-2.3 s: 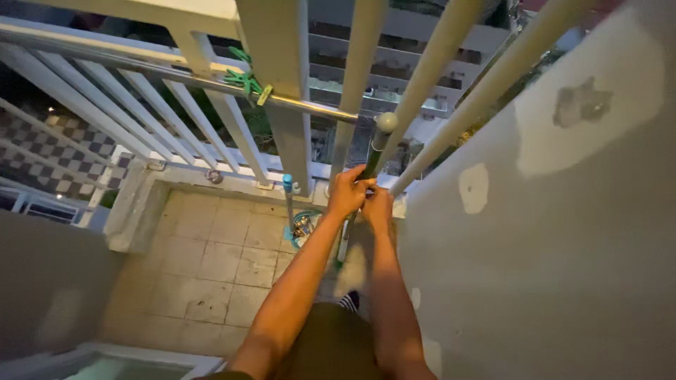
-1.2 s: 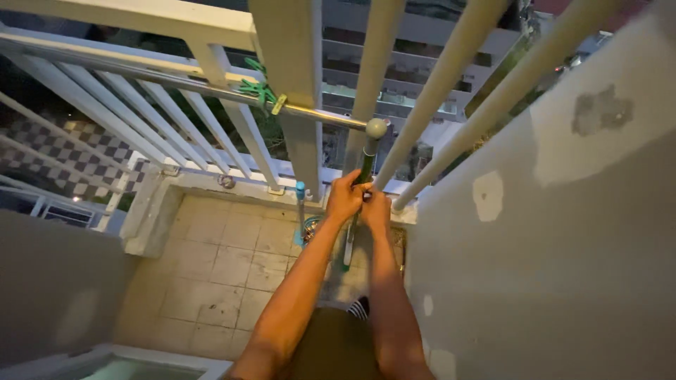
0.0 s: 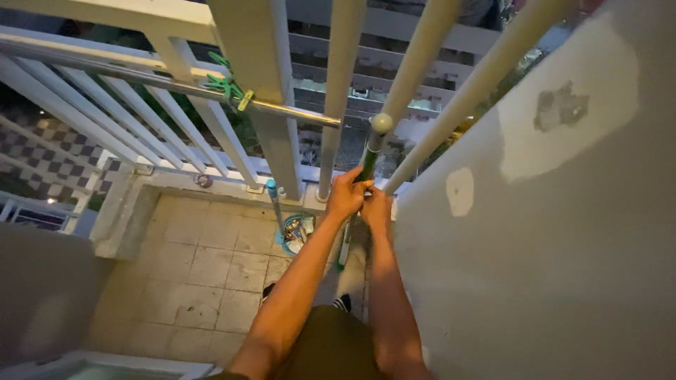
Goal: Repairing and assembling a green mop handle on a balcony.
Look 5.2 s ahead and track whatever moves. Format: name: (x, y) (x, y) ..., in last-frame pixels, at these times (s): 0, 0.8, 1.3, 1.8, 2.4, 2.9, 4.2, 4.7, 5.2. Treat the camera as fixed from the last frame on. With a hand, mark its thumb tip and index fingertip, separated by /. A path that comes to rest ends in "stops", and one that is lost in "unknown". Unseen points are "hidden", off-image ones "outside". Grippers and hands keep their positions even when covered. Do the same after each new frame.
green-handled broom: (364, 182) (351, 183) (316, 179) (332, 185) (374, 186) (352, 181) (352, 180) (377, 185) (351, 182)
left hand: (367, 181)/(369, 172) (352, 187)/(352, 179) (317, 181)/(320, 175) (334, 185)/(335, 175) (380, 189)/(379, 180) (355, 183)/(356, 176) (356, 181)/(357, 173) (380, 187)/(383, 182) (353, 183)/(355, 175)
right hand: (360, 194)/(362, 189) (347, 197)/(349, 193) (313, 193)/(317, 189) (328, 194)/(331, 189) (368, 199)/(373, 195) (347, 194)/(351, 188) (347, 193)/(350, 187) (371, 198)/(374, 190) (346, 194)/(349, 191)

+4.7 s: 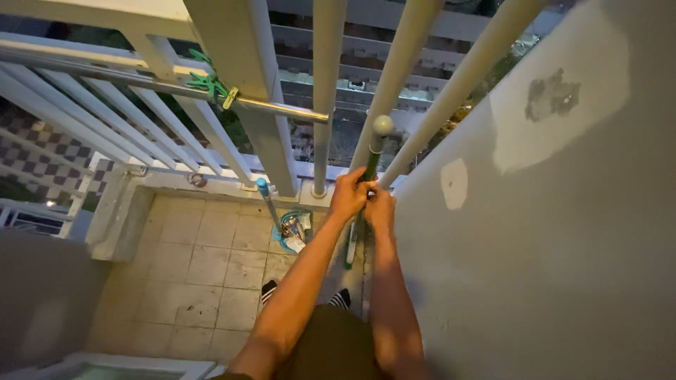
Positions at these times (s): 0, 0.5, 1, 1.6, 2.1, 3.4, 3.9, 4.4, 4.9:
green-handled broom: (368, 179) (341, 177) (312, 174) (339, 178) (360, 182) (317, 183) (330, 189) (356, 192) (344, 194)
left hand: (370, 182)/(373, 176) (343, 178)/(345, 171) (307, 176)/(311, 163) (341, 179)/(345, 169) (365, 183)/(366, 176) (284, 173)/(273, 151) (283, 194)/(281, 182) stops
right hand: (363, 193)/(366, 185) (338, 189)/(341, 186) (306, 185)/(311, 183) (335, 189)/(339, 185) (357, 193)/(361, 189) (307, 186)/(313, 183) (315, 191)/(324, 192) (345, 194)/(349, 195) (335, 195)/(340, 195)

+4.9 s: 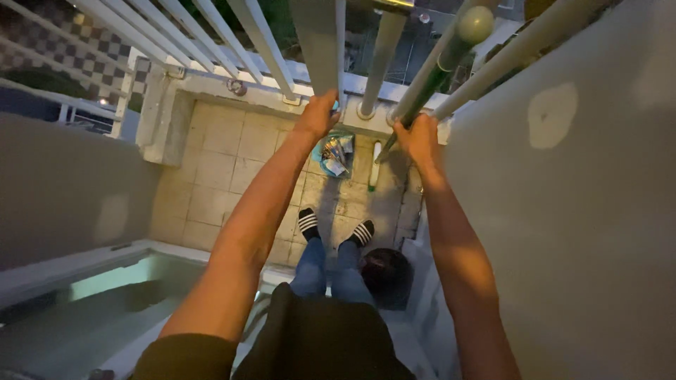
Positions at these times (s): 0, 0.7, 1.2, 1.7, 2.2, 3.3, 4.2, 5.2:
green-handled broom: (408, 119) (396, 110) (385, 103) (394, 106) (387, 105) (381, 102) (376, 105) (366, 104)
blue long-handled dustpan: (333, 153) (327, 150) (324, 147) (325, 149) (322, 150) (315, 147) (308, 149) (307, 148)
left hand: (338, 114)/(336, 99) (331, 111)/(329, 92) (332, 110)/(327, 90) (333, 111)/(330, 93) (328, 114)/(326, 98) (322, 109)/(320, 91) (316, 112)/(315, 95) (314, 110)/(311, 89)
right hand: (396, 119)/(401, 120) (382, 113)/(388, 113) (370, 104)/(378, 107) (379, 108)/(386, 110) (374, 105)/(380, 109) (366, 105)/(372, 105) (362, 107)/(371, 115) (351, 104)/(358, 104)

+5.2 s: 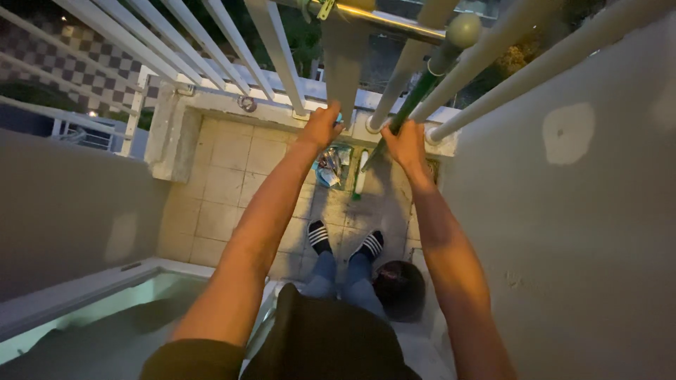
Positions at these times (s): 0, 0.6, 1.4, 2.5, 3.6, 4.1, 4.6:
green-handled broom: (398, 123) (404, 127) (420, 136) (461, 150) (467, 146) (465, 141) (466, 137)
blue long-handled dustpan: (332, 165) (333, 165) (344, 173) (386, 178) stops
left hand: (341, 128)/(339, 108) (340, 129)/(337, 111) (357, 133)/(355, 116) (401, 141)/(400, 127) (407, 139)/(404, 124) stops
right hand: (384, 124)/(390, 123) (392, 129)/(396, 134) (403, 137)/(407, 137) (445, 152)/(445, 154) (450, 148)/(453, 147) (450, 142)/(452, 149) (449, 142)/(451, 141)

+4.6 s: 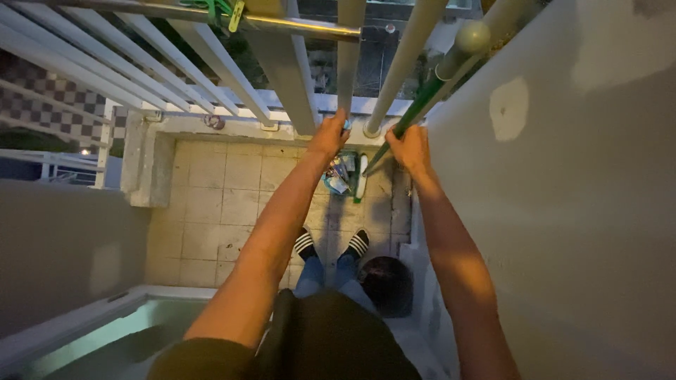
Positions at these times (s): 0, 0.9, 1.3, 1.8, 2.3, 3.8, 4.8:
green-handled broom: (404, 125) (401, 125) (399, 125) (402, 126) (404, 127) (397, 195) (389, 178)
blue long-handled dustpan: (339, 171) (339, 171) (339, 171) (341, 172) (341, 171) (315, 174) (322, 152)
left hand: (348, 131)/(345, 119) (349, 133)/(345, 113) (350, 132)/(346, 110) (352, 132)/(348, 114) (349, 134)/(348, 118) (351, 139)/(358, 127) (359, 135)/(378, 120)
right hand: (388, 131)/(392, 130) (388, 128)/(391, 130) (385, 133)/(387, 134) (388, 135)/(390, 132) (388, 134)/(392, 131) (383, 188)/(391, 196) (379, 173)/(378, 179)

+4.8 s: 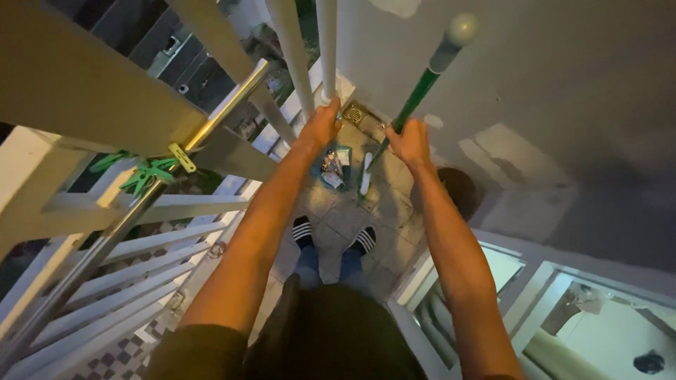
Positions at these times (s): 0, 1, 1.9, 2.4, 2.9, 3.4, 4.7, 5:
green-handled broom: (400, 121) (398, 115) (404, 99) (413, 97) (426, 107) (416, 119) (403, 145) (401, 145)
blue long-handled dustpan: (333, 166) (335, 164) (340, 148) (339, 150) (338, 158) (339, 163) (332, 167) (325, 165)
left hand: (340, 125)/(339, 99) (342, 126)/(339, 104) (343, 108)/(341, 90) (340, 109)/(339, 93) (342, 115)/(340, 98) (343, 122)/(344, 105) (338, 124)/(341, 109) (330, 118)/(333, 105)
right hand: (390, 127)/(393, 131) (385, 120)/(391, 124) (392, 107)/(397, 111) (399, 102)/(405, 105) (412, 115)/(418, 112) (402, 125)/(409, 125) (389, 150)/(393, 153) (383, 149)/(389, 151)

